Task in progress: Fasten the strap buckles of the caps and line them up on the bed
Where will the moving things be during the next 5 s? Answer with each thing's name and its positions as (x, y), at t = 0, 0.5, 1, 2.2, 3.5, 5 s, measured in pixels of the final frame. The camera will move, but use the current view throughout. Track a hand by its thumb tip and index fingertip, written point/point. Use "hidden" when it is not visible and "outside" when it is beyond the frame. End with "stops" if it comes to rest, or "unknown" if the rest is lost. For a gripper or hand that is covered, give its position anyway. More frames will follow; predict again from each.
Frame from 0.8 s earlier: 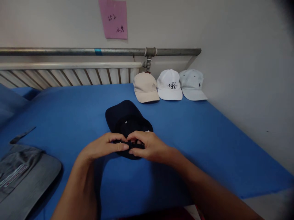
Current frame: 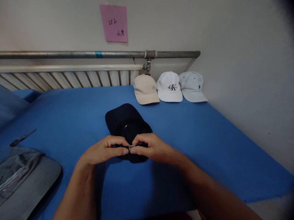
left hand: (129, 150)/(130, 153) (123, 149)/(127, 146) (125, 146)/(125, 148) (127, 146)/(130, 146) (128, 141)/(128, 132) (127, 140)/(127, 132)
right hand: (131, 150)/(134, 151) (135, 142)/(140, 144) (131, 144)/(128, 138) (130, 141)/(132, 142) (134, 140)/(133, 140) (137, 139)/(134, 135)

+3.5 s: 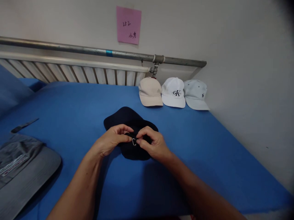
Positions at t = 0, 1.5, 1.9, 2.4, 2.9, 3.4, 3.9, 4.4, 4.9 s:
left hand: (132, 139)/(133, 131) (131, 138)/(131, 130) (133, 139)/(133, 131) (133, 140)/(133, 131) (132, 139)/(131, 131) (129, 137)/(129, 130) (131, 135)/(134, 134) (136, 142)/(133, 144) (125, 147)/(122, 149)
right hand: (138, 139)/(137, 139) (141, 139)/(138, 135) (138, 141)/(136, 134) (137, 141)/(137, 140) (141, 137)/(140, 136) (142, 143)/(138, 141) (145, 136)/(144, 139) (144, 135)/(144, 140) (147, 146)/(147, 149)

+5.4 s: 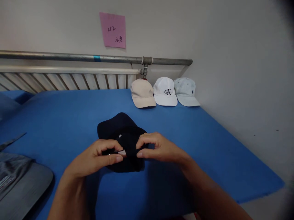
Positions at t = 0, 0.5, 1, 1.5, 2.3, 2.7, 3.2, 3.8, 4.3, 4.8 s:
navy baseball cap: (122, 141) (122, 142) (121, 152) (125, 156) (127, 144) (119, 132) (113, 125) (112, 126) (112, 127) (114, 130)
left hand: (123, 158)/(121, 160) (114, 161)/(115, 163) (99, 179)/(105, 177) (98, 145)/(106, 147) (116, 133)/(114, 138) (104, 127)/(103, 125) (100, 128)/(96, 134) (97, 125)/(93, 122) (98, 126)/(94, 123) (100, 127)/(96, 123)
right hand: (137, 154)/(137, 154) (144, 132)/(142, 132) (144, 136)/(131, 135) (141, 132)/(134, 133) (146, 124)/(140, 121) (143, 134)/(140, 130) (145, 130)/(144, 130) (143, 132)/(142, 128) (140, 134)/(141, 132) (142, 135)/(142, 133)

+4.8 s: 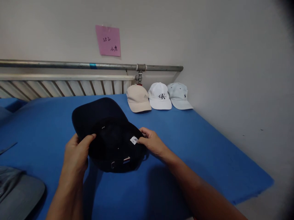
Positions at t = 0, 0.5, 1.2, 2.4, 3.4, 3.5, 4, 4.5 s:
navy baseball cap: (110, 136) (113, 138) (120, 147) (119, 152) stops
left hand: (96, 133)/(91, 129) (98, 134)/(95, 130) (103, 135)/(98, 125) (127, 145)/(125, 153) (131, 148)/(129, 149) (131, 148)/(129, 150) (129, 147)/(127, 150) (129, 145)/(126, 150)
right hand: (138, 140)/(137, 137) (133, 142)/(135, 140) (137, 146)/(132, 142) (133, 154)/(134, 153) (133, 141)/(134, 140) (133, 141)/(134, 140) (133, 140)/(135, 139) (130, 145)/(130, 142)

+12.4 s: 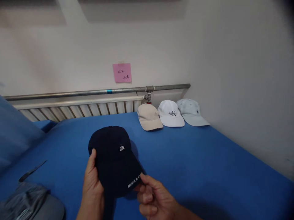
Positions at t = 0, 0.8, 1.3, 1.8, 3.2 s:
navy baseball cap: (116, 160) (122, 137) (124, 114) (126, 118) (125, 123)
left hand: (98, 150)/(104, 143) (104, 152)/(113, 147) (115, 152)/(122, 150) (116, 151)/(121, 150) outside
right hand: (139, 170)/(142, 180) (140, 147)/(144, 149) (130, 125)/(134, 127) (131, 129)/(133, 130) (126, 170)/(122, 167)

